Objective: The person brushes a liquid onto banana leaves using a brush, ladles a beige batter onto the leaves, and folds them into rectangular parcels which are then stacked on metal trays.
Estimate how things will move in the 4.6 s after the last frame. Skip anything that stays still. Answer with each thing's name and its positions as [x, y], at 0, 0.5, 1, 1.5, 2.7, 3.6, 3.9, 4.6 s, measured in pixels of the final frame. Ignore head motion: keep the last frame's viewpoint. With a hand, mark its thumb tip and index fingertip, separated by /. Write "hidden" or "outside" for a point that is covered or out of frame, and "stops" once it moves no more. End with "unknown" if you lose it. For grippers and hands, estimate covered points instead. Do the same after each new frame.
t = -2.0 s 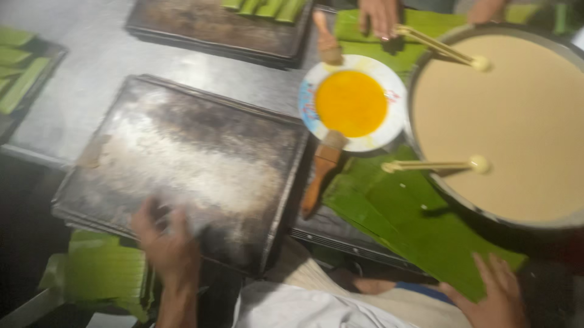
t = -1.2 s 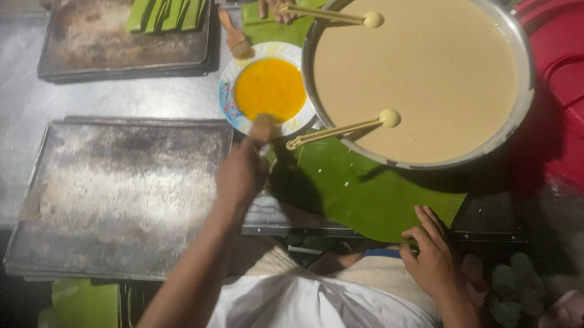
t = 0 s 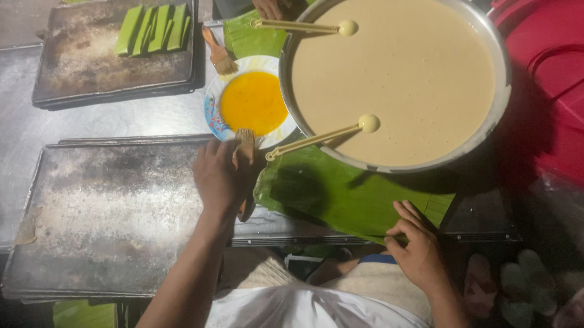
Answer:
yellow plastic ladle: [324, 138] [275, 107] [307, 202] [312, 128] stops
banana leaf wrapper: [356, 196] [356, 196] [356, 196] [356, 196] [355, 208] [342, 197] [347, 197] [328, 207]
left hand: [249, 159]/[245, 146] [250, 111]/[252, 115] [280, 211]/[279, 205] [314, 181]/[314, 152] [365, 243]/[361, 186] [316, 172]/[311, 171] [333, 168]/[331, 162] [291, 218]/[299, 181]
right hand: [387, 238]/[392, 237] [387, 236]/[391, 235] [385, 238]/[389, 233] [389, 241]/[394, 238] [389, 219]/[394, 201] [377, 215]/[375, 205] [378, 215]/[375, 204] [351, 197]/[350, 180]

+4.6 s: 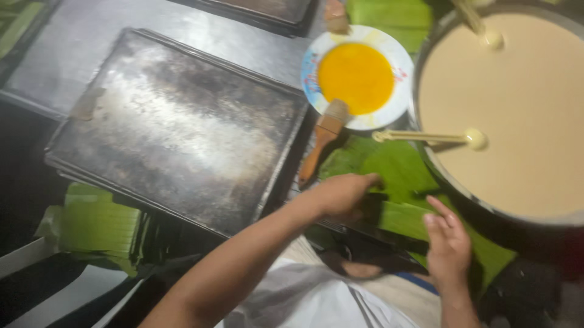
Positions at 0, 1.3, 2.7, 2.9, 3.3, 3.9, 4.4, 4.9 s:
wooden pastry brush: [323, 138] [319, 134] [414, 215] [393, 232] [320, 136] stops
yellow plastic ladle: [432, 138] [432, 138] [432, 138] [432, 138] [432, 138] [426, 97] [410, 208] [480, 149]
banana leaf wrapper: [397, 217] [250, 158] stops
left hand: [359, 214]/[381, 181] [320, 157]/[324, 135] [422, 235]/[423, 224] [398, 261]/[401, 241] [333, 156]/[332, 143] [396, 109]/[409, 99] [393, 207]/[393, 204] [468, 167]/[485, 151]
right hand: [425, 218]/[428, 199] [425, 283]/[436, 261] [436, 263]/[444, 259] [434, 263]/[441, 261] [437, 266]/[442, 265] [436, 265]/[442, 265] [437, 263]/[443, 263] [439, 266]/[443, 260]

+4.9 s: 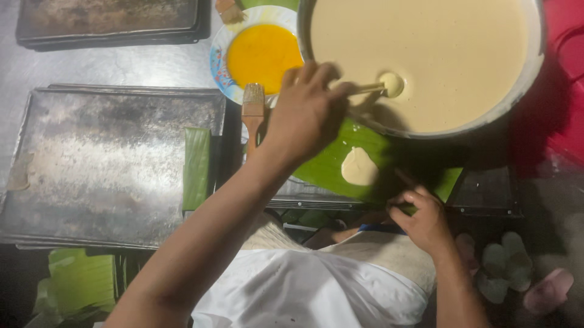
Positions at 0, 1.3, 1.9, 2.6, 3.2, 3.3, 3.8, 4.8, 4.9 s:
yellow plastic ladle: [356, 90] [333, 102] stops
banana leaf wrapper: [367, 166] [350, 175] [345, 176] [354, 174] [359, 180] [360, 178] [243, 180] [140, 167] [149, 164]
left hand: [347, 110]/[352, 90] [379, 223]/[380, 163] [337, 175]/[326, 147] [341, 149]/[342, 153] [348, 208]/[355, 170] [357, 219]/[357, 172] [238, 183]/[241, 173] [163, 164]/[156, 143] [168, 167]/[168, 146]
right hand: [391, 209]/[393, 202] [398, 198]/[399, 175] [382, 196]/[382, 184] [380, 197]/[377, 185] [378, 200]/[380, 193] [379, 200]/[380, 189] [267, 166]/[261, 154] [183, 175]/[180, 152] [200, 186]/[200, 164]

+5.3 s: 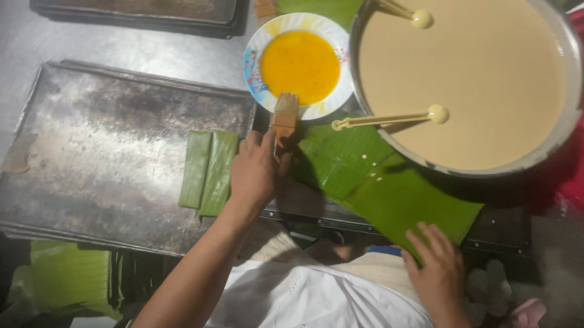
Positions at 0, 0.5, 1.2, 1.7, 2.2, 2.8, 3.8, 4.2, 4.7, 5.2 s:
wooden pastry brush: [282, 131] [269, 121] [337, 205] [310, 191] [297, 172] [279, 147] stops
yellow plastic ladle: [391, 119] [391, 119] [391, 119] [391, 119] [391, 119] [356, 111] [398, 129] stops
banana leaf wrapper: [388, 191] [388, 191] [388, 191] [388, 191] [388, 191] [388, 191] [388, 191] [386, 196] [384, 207] [377, 203]
left hand: [286, 156]/[272, 130] [281, 139]/[282, 118] [340, 238]/[338, 227] [306, 218]/[313, 200] [328, 139]/[323, 116] [339, 105]/[329, 110] [358, 246]/[361, 215] [324, 168]/[334, 156] [322, 195]/[325, 189] [431, 276]/[428, 210]
right hand: [404, 256]/[412, 235] [407, 245]/[425, 216] [415, 249]/[423, 227] [419, 252]/[419, 246] [427, 247]/[429, 250] [425, 246]/[430, 247] [426, 261]/[425, 257] [437, 220]/[438, 205] [438, 232]/[431, 220] [439, 238]/[459, 220]

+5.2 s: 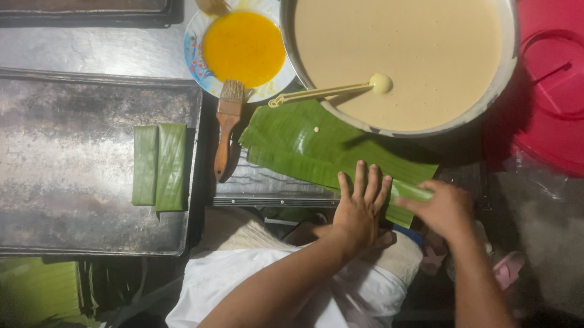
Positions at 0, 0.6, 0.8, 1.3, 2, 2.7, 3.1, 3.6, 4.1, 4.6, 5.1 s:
wooden pastry brush: [226, 127] [226, 127] [226, 127] [226, 127] [226, 127] [226, 127] [226, 127] [212, 107] [323, 150] [330, 154] [309, 188]
banana leaf wrapper: [342, 178] [339, 177] [337, 178] [348, 186] [276, 158] [131, 158] [126, 172] stops
left hand: [394, 240]/[386, 177] [303, 167]/[306, 157] [307, 162]/[303, 159] [336, 172]/[335, 171] [259, 176]/[255, 154] [135, 159]/[131, 149] [214, 149]/[198, 133] [218, 124]/[221, 105] [317, 173]/[316, 159] [318, 183]/[319, 173] [292, 211]/[292, 203]
right hand: [402, 203]/[422, 183] [370, 201]/[366, 188] [370, 202]/[367, 190] [372, 206]/[376, 208] [377, 204]/[391, 180] [388, 218]/[390, 205] [382, 218]/[383, 211] [378, 216]/[378, 208] stops

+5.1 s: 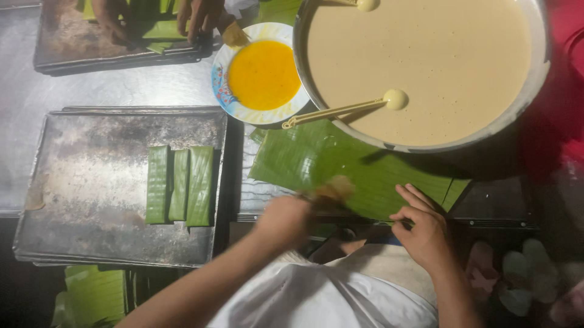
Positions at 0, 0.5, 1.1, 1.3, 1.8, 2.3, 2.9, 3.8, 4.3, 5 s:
wooden pastry brush: [321, 198] [236, 147] stops
yellow plastic ladle: [345, 111] [345, 111] [296, 90] [323, 150] [341, 104] [334, 105] stops
banana leaf wrapper: [358, 173] [358, 173] [358, 173] [358, 173] [358, 173] [351, 181] [364, 170] [354, 180] [354, 177] [361, 188]
left hand: [305, 221]/[305, 212] [249, 121]/[244, 113] [266, 76]/[261, 85] [287, 148]/[282, 149] [310, 122]/[306, 121] [283, 179]/[289, 166] [313, 155]/[323, 141] [403, 227]/[391, 181] [324, 170]/[319, 165] [333, 167]/[335, 158]
right hand: [396, 223]/[395, 221] [391, 218]/[396, 217] [393, 217]/[396, 217] [391, 220]/[397, 217] [391, 221]/[396, 217] [412, 210]/[414, 205] [415, 194]/[415, 185] [402, 208]/[402, 191] [393, 205]/[388, 192] [394, 207]/[387, 196]

